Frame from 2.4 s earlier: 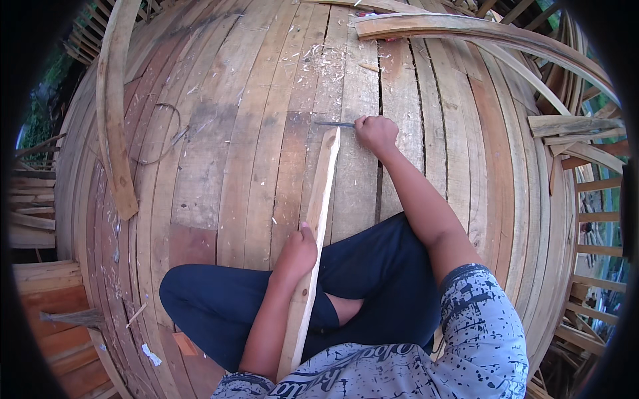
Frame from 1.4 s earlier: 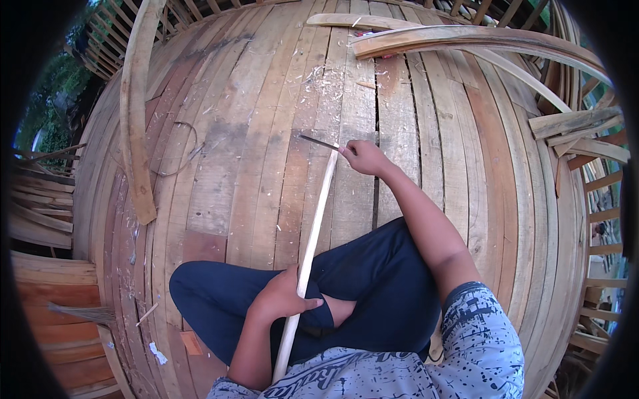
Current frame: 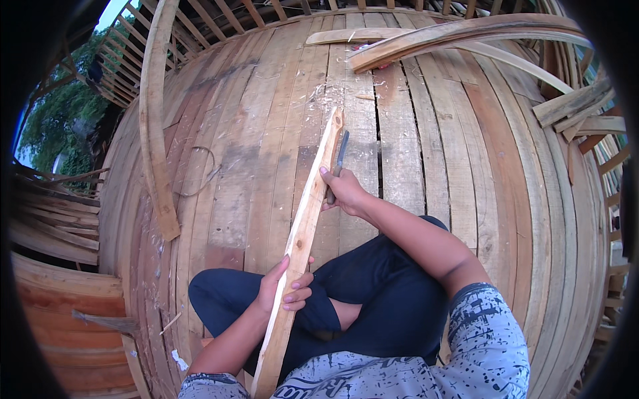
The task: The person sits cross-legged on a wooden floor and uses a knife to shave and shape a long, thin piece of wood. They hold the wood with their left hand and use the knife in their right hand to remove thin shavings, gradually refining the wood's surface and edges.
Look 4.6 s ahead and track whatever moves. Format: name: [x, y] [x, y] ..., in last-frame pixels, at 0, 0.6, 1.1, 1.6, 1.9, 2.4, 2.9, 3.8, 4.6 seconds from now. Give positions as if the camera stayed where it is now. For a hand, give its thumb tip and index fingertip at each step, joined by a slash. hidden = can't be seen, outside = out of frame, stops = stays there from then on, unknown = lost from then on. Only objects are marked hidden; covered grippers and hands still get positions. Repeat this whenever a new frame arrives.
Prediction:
long pale wooden stick: [302, 234] [287, 245] [293, 237] [294, 237] [297, 238] [300, 227] [300, 221] stops
metal-bladed knife: [339, 163] [317, 167] [310, 161] [314, 163] [310, 165] [319, 151] [314, 154] [322, 151] [312, 164]
left hand: [285, 256]/[311, 262] [285, 243]/[299, 252] [287, 233]/[300, 253] [301, 224]/[309, 229] stops
right hand: [322, 170]/[321, 178] [325, 176]/[328, 182] [319, 167]/[332, 175] [322, 168]/[331, 182] [316, 164]/[337, 174] [326, 152]/[343, 167] [319, 157]/[339, 174] [331, 153]/[344, 167] [321, 167]/[335, 177]

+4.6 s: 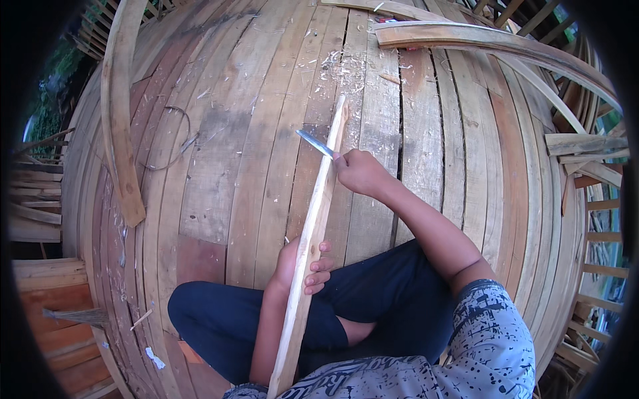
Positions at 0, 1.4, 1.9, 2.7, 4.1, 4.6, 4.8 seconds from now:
long pale wooden stick: [313, 227] [316, 229] [317, 231] [311, 226] [312, 276] [317, 274] [319, 271]
metal-bladed knife: [323, 150] [342, 136] [333, 147] [314, 160] [325, 160] [335, 155] [338, 152]
right hand: [337, 156]/[348, 169] [353, 144]/[366, 160] [348, 150]/[364, 163] [330, 165]/[346, 183] [329, 175]/[338, 203] [339, 172]/[346, 199] [343, 169]/[349, 197]

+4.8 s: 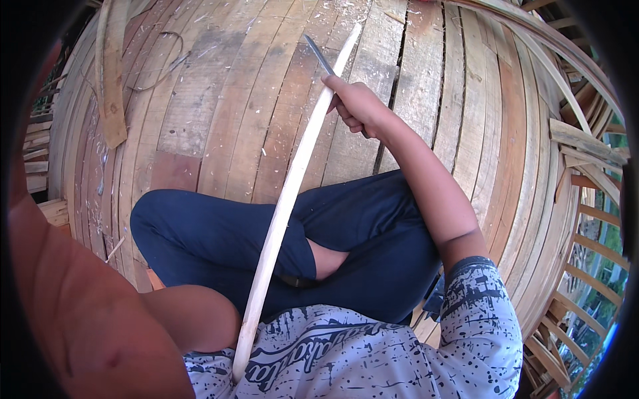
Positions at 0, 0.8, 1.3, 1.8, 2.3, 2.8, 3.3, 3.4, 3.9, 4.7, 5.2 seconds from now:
long pale wooden stick: [291, 187] [291, 189] [291, 187] [284, 188] [287, 181] [283, 171] [284, 151] [284, 148] [286, 141] stops
metal-bladed knife: [324, 63] [323, 62] [323, 62] [309, 80] [309, 79] [310, 82] [320, 64] [333, 55] stops
left hand: [34, 290]/[75, 180] [60, 333]/[72, 236] [33, 278]/[92, 92] [245, 134]/[266, 153] [284, 152]/[293, 189] [286, 147]/[288, 190] [280, 138]/[283, 179] [277, 139]/[281, 180] [273, 136]/[284, 174] stops
right hand: [328, 80]/[332, 110] [327, 81]/[331, 111] [328, 80]/[329, 111] [312, 93]/[320, 123] [326, 82]/[337, 105] [332, 77]/[347, 95] [335, 69]/[347, 84] [345, 62]/[354, 79] [335, 59]/[347, 82] [333, 66]/[343, 80] [344, 63]/[352, 80]

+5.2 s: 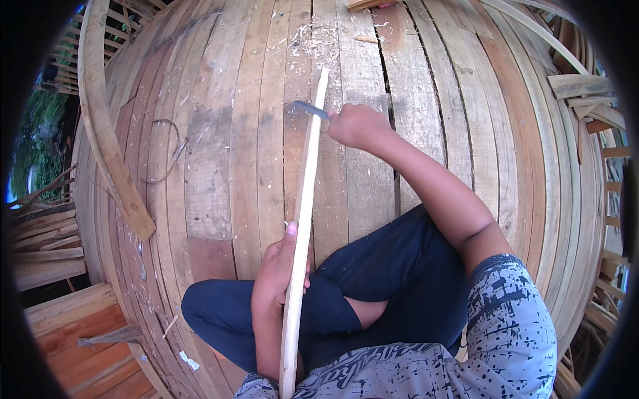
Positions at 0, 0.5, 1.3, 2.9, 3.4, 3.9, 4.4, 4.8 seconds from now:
metal-bladed knife: [318, 112] [315, 114] [304, 125] [328, 101] [329, 100] [330, 98] [330, 100] [309, 126]

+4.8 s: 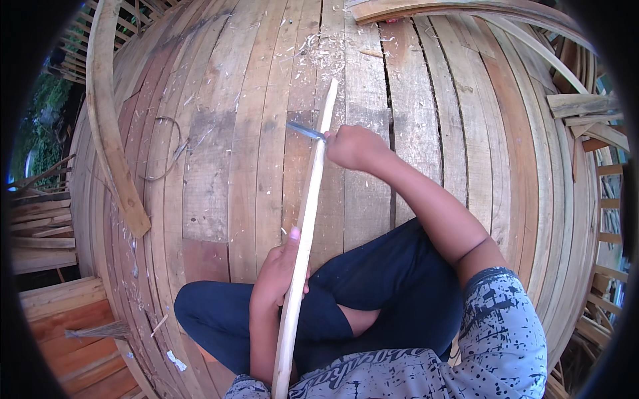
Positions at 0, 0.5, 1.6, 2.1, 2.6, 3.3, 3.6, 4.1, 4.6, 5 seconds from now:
long pale wooden stick: [307, 224] [308, 223] [307, 223] [309, 225] [308, 225] [300, 221] [293, 218] [290, 227] [286, 237] [305, 248]
metal-bladed knife: [315, 135] [320, 132] [296, 181] [313, 157] [299, 182] [327, 127] [298, 176] [307, 132] [290, 165] [334, 114]
left hand: [296, 226]/[308, 261] [296, 226]/[309, 261] [300, 223]/[312, 256] [305, 226]/[311, 260] [301, 225]/[309, 260] [287, 220]/[308, 248] [277, 217]/[300, 243] [281, 223]/[298, 244] [284, 222]/[300, 243] [296, 227]/[316, 254]
right hand: [339, 130]/[349, 136] [340, 131]/[350, 141] [322, 166]/[340, 173] [339, 150]/[352, 156] [328, 165]/[344, 173] [338, 140]/[350, 151] [319, 176]/[331, 181] [325, 138]/[338, 156] [319, 144]/[334, 152] [344, 124]/[358, 134]

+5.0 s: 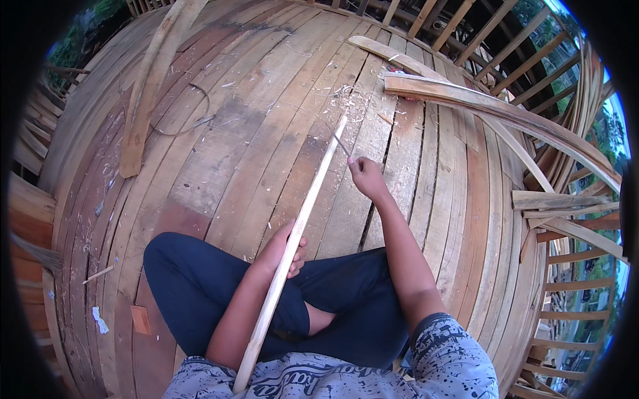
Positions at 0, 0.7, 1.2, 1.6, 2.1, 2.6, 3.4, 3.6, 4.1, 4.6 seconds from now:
long pale wooden stick: [294, 237] [289, 258] [287, 257] [298, 258] [298, 253] [299, 251] [301, 252] [299, 251] [301, 246] [303, 243]
metal-bladed knife: [344, 150] [340, 167] [311, 191] [347, 168] [344, 162] [330, 170] [351, 153] [345, 162] [352, 156] [354, 155]
left hand: [292, 218]/[301, 245] [287, 235]/[288, 254] [281, 236]/[287, 253] [298, 241]/[299, 256] [294, 239]/[298, 259] [299, 237]/[301, 252] [300, 244]/[297, 253] [297, 242]/[296, 255] [297, 240]/[296, 257] [300, 239]/[300, 260]
right hand: [350, 159]/[355, 172] [348, 167]/[356, 177] [323, 181]/[334, 189] [361, 167]/[368, 172] [354, 157]/[364, 166] [346, 162]/[356, 169] [358, 150]/[366, 158] [353, 159]/[362, 167] [358, 150]/[368, 159] [365, 150]/[374, 158]

